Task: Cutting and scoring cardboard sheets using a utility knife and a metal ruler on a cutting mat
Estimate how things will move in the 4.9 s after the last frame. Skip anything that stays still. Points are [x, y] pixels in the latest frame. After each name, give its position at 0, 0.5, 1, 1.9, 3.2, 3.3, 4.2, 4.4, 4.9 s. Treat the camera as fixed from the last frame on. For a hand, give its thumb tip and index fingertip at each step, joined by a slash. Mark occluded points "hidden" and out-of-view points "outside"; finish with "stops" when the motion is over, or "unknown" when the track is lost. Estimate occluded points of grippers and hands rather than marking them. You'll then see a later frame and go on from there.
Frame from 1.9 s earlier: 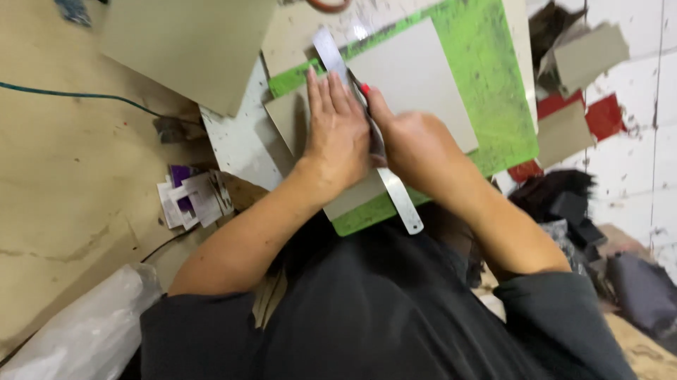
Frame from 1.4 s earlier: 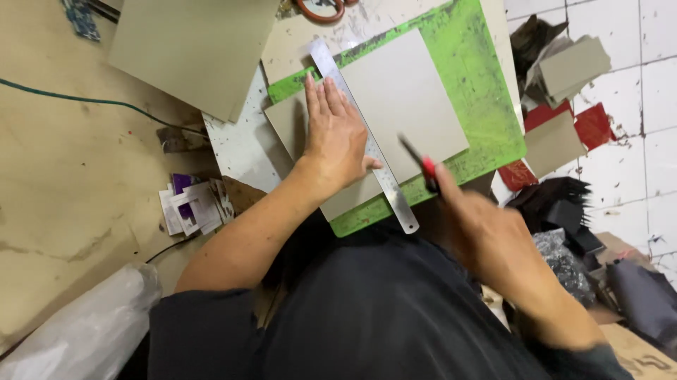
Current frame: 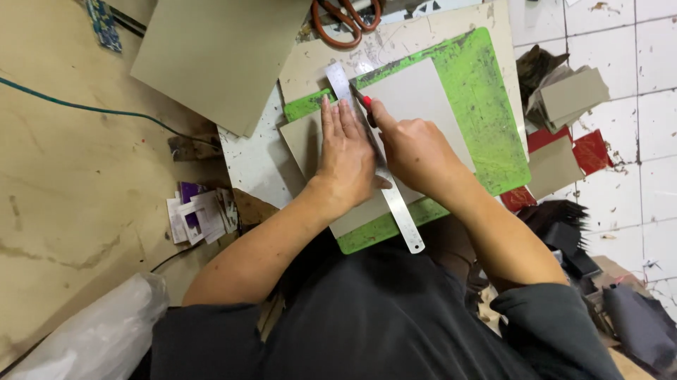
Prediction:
red utility knife: [367, 104] [429, 232] [367, 104] [377, 113] [368, 114] [375, 120] [487, 171] [490, 151] [483, 149]
metal ruler: [376, 158] [373, 154] [374, 155] [375, 159] [375, 161] [376, 154] [482, 96] [493, 92] [493, 90]
stack of small grey cardboard pieces: [415, 106] [414, 124] [414, 103] [416, 110] [414, 108] [413, 112] [421, 137] [421, 137] [417, 142]
single small grey cardboard piece: [319, 164] [317, 164] [317, 163] [317, 166] [316, 166] [316, 163] [349, 171] [345, 178] [411, 142]
left hand: [390, 185]/[357, 113] [392, 186]/[357, 112] [388, 185]/[355, 112] [385, 187]/[355, 115] [385, 182]/[357, 116] [387, 186]/[358, 115] [314, 154]/[289, 141] [301, 152]/[293, 150] [374, 117]/[355, 113]
right hand: [394, 141]/[373, 100] [461, 286]/[438, 232] [390, 146]/[376, 102] [395, 149]/[385, 114] [382, 156]/[371, 113] [393, 174]/[381, 131] [471, 192]/[490, 163] [481, 174]/[501, 145] [475, 167]/[498, 142]

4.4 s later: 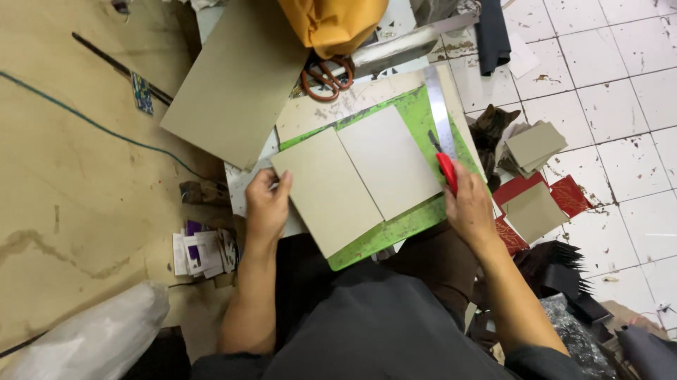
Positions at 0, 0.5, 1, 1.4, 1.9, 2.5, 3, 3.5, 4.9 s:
red utility knife: [446, 169] [441, 167] [445, 168] [439, 166] [432, 171] stops
stack of small grey cardboard pieces: [389, 161] [385, 166] [390, 174] [365, 182] [353, 201] [357, 200] [366, 192] [566, 176] [377, 171]
single small grey cardboard piece: [327, 192] [382, 165] [388, 173] hidden hidden hidden hidden hidden [383, 167]
left hand: [289, 170]/[283, 171] [349, 146]/[334, 144] [382, 147]/[353, 132] [333, 166]/[330, 150] [316, 191]/[298, 157] [320, 190]/[300, 159] [325, 181]/[306, 142] [387, 171]/[385, 151] [427, 181]/[369, 142]
right hand: [443, 189]/[453, 162] [437, 183]/[451, 160] [444, 186]/[453, 163] [436, 185]/[447, 160] [428, 214]/[409, 168] [399, 209]/[399, 184] [439, 204]/[438, 185] [597, 205]/[593, 204] [419, 214]/[417, 179]

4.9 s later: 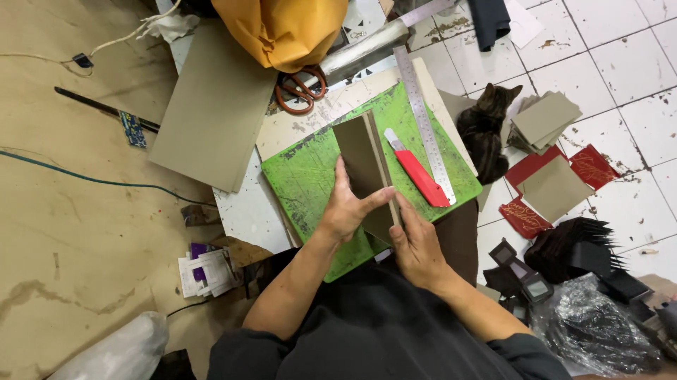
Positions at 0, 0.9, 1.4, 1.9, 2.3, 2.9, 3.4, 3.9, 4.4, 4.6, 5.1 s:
red utility knife: [417, 173] [417, 173] [417, 173] [417, 173] [411, 156] [476, 161] [478, 189] [472, 195] [469, 201] stops
metal ruler: [424, 125] [424, 125] [424, 125] [424, 125] [424, 125] [423, 123] [427, 137] [421, 141] [422, 145] stops
stack of small grey cardboard pieces: [368, 174] [450, 160] [607, 106] [548, 120] stops
single small grey cardboard piece: [358, 179] [340, 189] [352, 180] [352, 177] [329, 186] [323, 171] [309, 192] [247, 163] [230, 147] stops
left hand: [402, 189]/[347, 151] [344, 190]/[349, 163] [326, 166]/[328, 168] [321, 170]/[322, 171] [293, 183]/[297, 183] [292, 166]/[294, 163] [279, 188]/[281, 187] [209, 184]/[208, 179] [191, 157]/[185, 163] [187, 160]/[185, 160] [185, 161]/[180, 164]
right hand: [394, 226]/[391, 188] [510, 190]/[521, 171] [666, 119]/[660, 119] [506, 157]/[510, 145] [403, 169]/[424, 144] [460, 173]/[484, 164] [454, 198]/[467, 207] [449, 202]/[463, 213] [446, 207]/[453, 212] [445, 206]/[458, 218] [444, 206]/[453, 213]

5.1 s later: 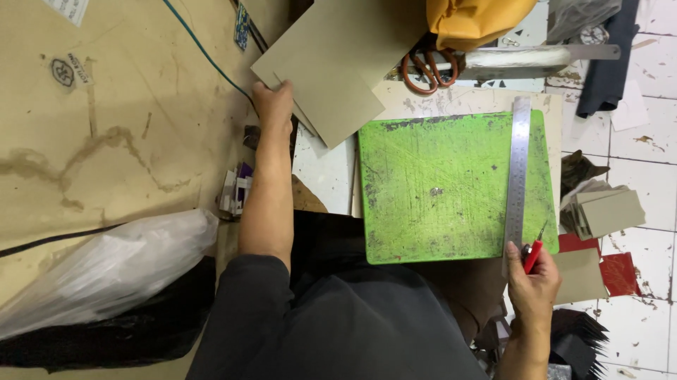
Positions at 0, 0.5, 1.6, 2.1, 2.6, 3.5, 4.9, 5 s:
red utility knife: [533, 255] [533, 254] [530, 254] [535, 247] [521, 238] [427, 207] [511, 280] [510, 281]
metal ruler: [517, 179] [517, 179] [518, 176] [512, 179] [511, 173] [555, 174] stops
stack of large grey cardboard sheets: [344, 38] [344, 38] [345, 49] [334, 60] [328, 56] [337, 119] [465, 192] [467, 193]
left hand: [285, 84]/[276, 84] [356, 88]/[311, 31] [340, 64]/[294, 14] [276, 54]/[256, 65] [292, 100]/[290, 103] [312, 191]/[306, 181] [397, 206]/[392, 183] [400, 207]/[395, 183]
right hand: [511, 247]/[515, 258] [509, 246]/[521, 269] [508, 247]/[516, 266] [516, 248]/[530, 259] [503, 238]/[518, 243] [395, 215]/[403, 187] [495, 256]/[511, 249] [493, 256]/[508, 249]

